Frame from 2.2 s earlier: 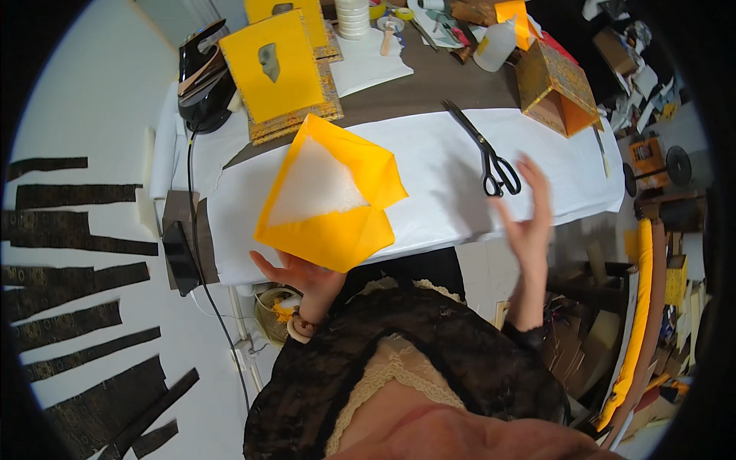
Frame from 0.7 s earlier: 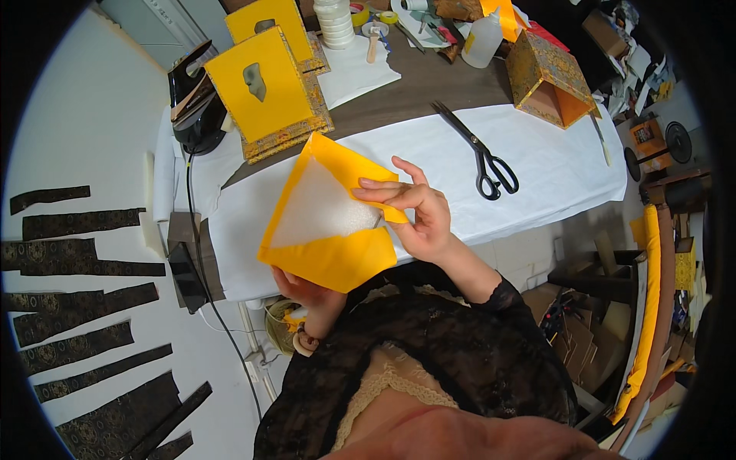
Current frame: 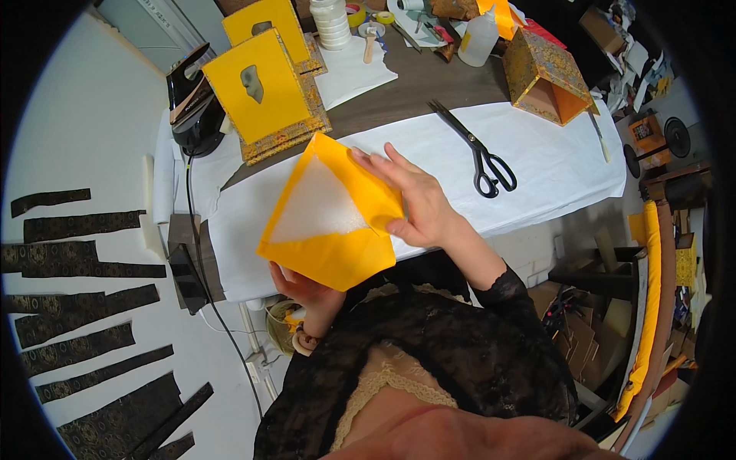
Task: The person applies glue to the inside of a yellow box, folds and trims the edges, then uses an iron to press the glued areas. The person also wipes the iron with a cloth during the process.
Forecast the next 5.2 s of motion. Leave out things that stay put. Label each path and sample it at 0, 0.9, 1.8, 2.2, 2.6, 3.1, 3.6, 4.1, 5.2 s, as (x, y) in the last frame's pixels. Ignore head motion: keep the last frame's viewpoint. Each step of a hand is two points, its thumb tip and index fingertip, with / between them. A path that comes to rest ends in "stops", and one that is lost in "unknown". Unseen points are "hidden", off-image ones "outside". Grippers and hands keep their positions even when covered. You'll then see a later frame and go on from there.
yellow fabric-covered box with white padding: (329, 214) (315, 200) (275, 213) (278, 215) (281, 202) (232, 177) (237, 179) (239, 182) (246, 186)
large black scissors: (476, 147) (474, 144) (372, 165) (365, 153) (370, 160) (379, 234) (364, 214) (362, 210) (367, 203)
left hand: (343, 257)/(274, 256) (322, 243)/(248, 224) (271, 262)/(231, 170) (270, 265)/(228, 173) (270, 253)/(222, 158) (232, 237)/(154, 154) (250, 244)/(142, 174) (253, 245)/(147, 177) (259, 257)/(150, 192)
right hand: (383, 225)/(381, 157) (490, 180)/(496, 166) (359, 236)/(382, 202) (350, 206)/(369, 192) (367, 215)/(383, 202) (397, 284)/(400, 262) (379, 269)/(386, 239) (375, 266)/(382, 238) (379, 260)/(389, 231)

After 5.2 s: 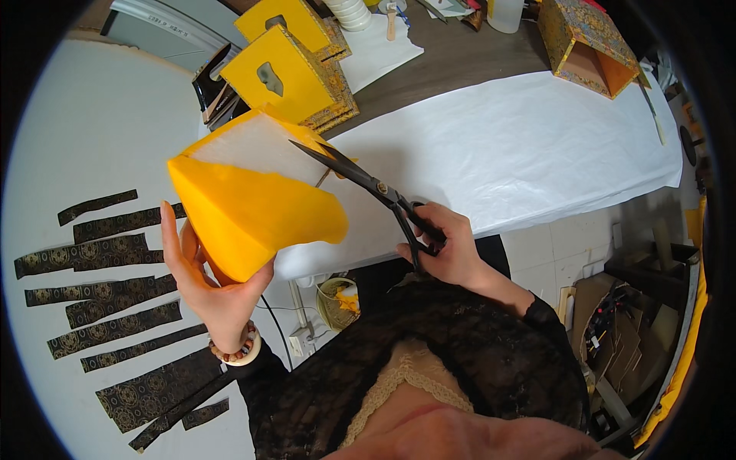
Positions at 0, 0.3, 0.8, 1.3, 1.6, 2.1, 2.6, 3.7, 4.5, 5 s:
yellow fabric-covered box with white padding: (248, 189) (257, 190) (255, 188) (271, 194) (272, 194) (253, 185) (218, 171) (277, 207) (250, 159) (242, 154)
large black scissors: (384, 191) (381, 187) (384, 182) (381, 176) (380, 174) (407, 176) (393, 218) (394, 208) (382, 211) (379, 216)
left hand: (268, 250)/(164, 206) (270, 258)/(168, 209) (270, 256)/(168, 209) (282, 264)/(182, 215) (284, 264)/(183, 214) (272, 243)/(171, 202) (250, 217)/(148, 198) (275, 212)/(243, 163) (268, 206)/(223, 160) (258, 206)/(206, 172)
right hand: (401, 249)/(411, 218) (399, 243)/(408, 214) (404, 237)/(411, 213) (399, 234)/(409, 207) (400, 233)/(406, 206) (417, 238)/(422, 204) (414, 271)/(415, 233) (423, 262)/(424, 230) (413, 268)/(403, 244) (416, 269)/(401, 242)

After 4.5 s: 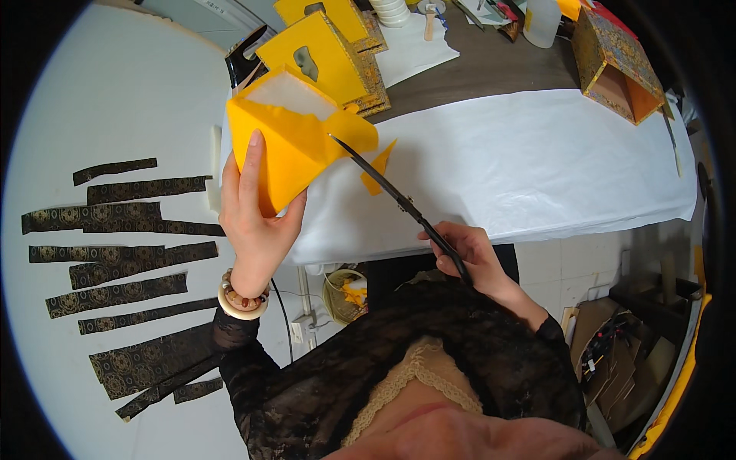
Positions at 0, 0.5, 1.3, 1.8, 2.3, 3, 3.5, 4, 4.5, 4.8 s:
yellow fabric-covered box with white padding: (283, 136) (276, 130) (270, 127) (284, 126) (286, 125) (287, 124) (290, 127) (305, 129) (308, 132) (269, 142)
large black scissors: (406, 205) (401, 210) (397, 210) (402, 210) (402, 205) (399, 205) (402, 203) (401, 201) (400, 197) (478, 142)
left hand: (294, 185)/(257, 133) (284, 184)/(238, 142) (285, 184)/(224, 152) (296, 192)/(238, 163) (295, 192)/(235, 173) (300, 192)/(237, 173) (302, 194)/(243, 179) (314, 195)/(254, 180) (314, 197)/(254, 179) (295, 199)/(219, 182)
right hand: (430, 265)/(423, 240) (432, 266)/(421, 237) (431, 265)/(420, 239) (423, 266)/(430, 228) (425, 262)/(435, 223) (423, 261)/(428, 224) (425, 254)/(435, 220) (420, 254)/(431, 216) (429, 246)/(434, 216) (485, 198)/(504, 174)

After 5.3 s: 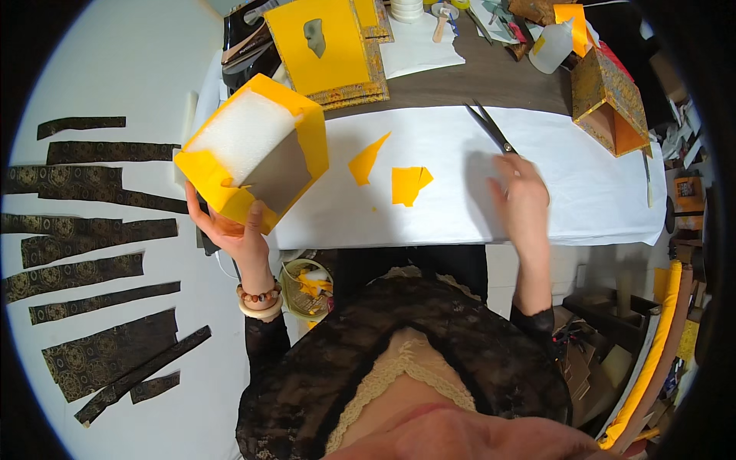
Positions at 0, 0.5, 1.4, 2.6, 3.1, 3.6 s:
yellow fabric-covered box with white padding: (252, 152) (213, 169) (295, 184) (321, 169) (316, 171) (311, 165)
left hand: (262, 199)/(191, 183) (234, 229)/(159, 216) (297, 244)/(215, 212) (327, 231)/(235, 195) (326, 227)/(237, 200) (317, 223)/(251, 188)
right hand: (489, 188)/(491, 160) (319, 234)/(308, 229) (356, 185)/(323, 120) (321, 265)/(289, 182) (329, 270)/(295, 182) (338, 281)/(307, 201)

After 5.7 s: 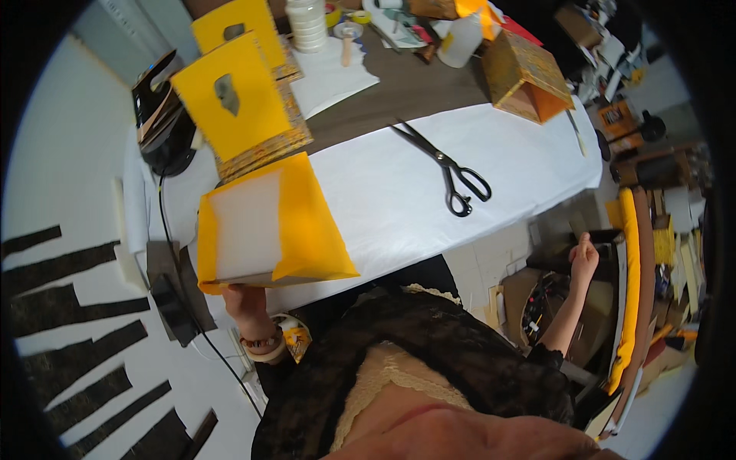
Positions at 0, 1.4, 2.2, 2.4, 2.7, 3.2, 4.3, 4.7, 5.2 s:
yellow fabric-covered box with white padding: (267, 228) (293, 227) (313, 240) (318, 240) (322, 244) (328, 240) (311, 233) (324, 231) (302, 221)
wooden-handled glue brush: (346, 47) (340, 25) (379, 232) (368, 215) (372, 231) (359, 223) (385, 216) (354, 191) (349, 140)
left hand: (227, 297)/(225, 254) (289, 291)/(220, 234) (312, 292)/(231, 254) (315, 293)/(237, 252) (320, 298)/(236, 255) (320, 292)/(244, 254) (319, 289)/(233, 257) (323, 284)/(246, 255) (324, 266)/(256, 245)
right hand: (572, 237)/(574, 236) (358, 47)/(363, 42) (401, 246)/(409, 232) (393, 230)/(400, 215) (398, 246)/(406, 231) (388, 237)/(396, 223) (412, 235)/(421, 222) (380, 205)/(388, 192) (329, 233)/(349, 188)

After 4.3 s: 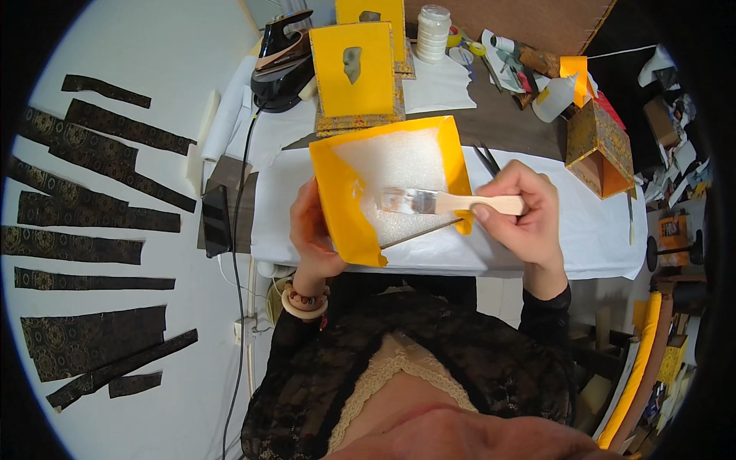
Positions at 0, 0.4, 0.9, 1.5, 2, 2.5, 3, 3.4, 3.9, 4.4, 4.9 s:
yellow fabric-covered box with white padding: (389, 187) (399, 193) (383, 178) (381, 166) (384, 166) (386, 175) (384, 164) (399, 179) (401, 184) (396, 184) (390, 180)
wooden-handled glue brush: (451, 204) (433, 175) (446, 131) (442, 153) (454, 130) (433, 102) (477, 104) (448, 176) (424, 204) (428, 200) (441, 185)
left hand: (371, 241)/(316, 176) (375, 241)/(327, 181) (382, 227)/(340, 176) (381, 219)/(327, 179) (383, 219)/(335, 181) (388, 224)/(349, 188) (385, 217)/(335, 170) (365, 215)/(337, 150) (368, 211)/(342, 151) (368, 216)/(341, 151) (364, 212)/(336, 149)
right hand: (472, 213)/(483, 205) (455, 181)/(465, 174) (411, 181)/(438, 157) (390, 200)/(433, 164) (395, 182)/(430, 149) (391, 157)/(428, 122) (433, 146)/(457, 125) (474, 185)/(475, 168) (456, 223)/(459, 203) (459, 214)/(459, 196) (468, 201)/(474, 182)

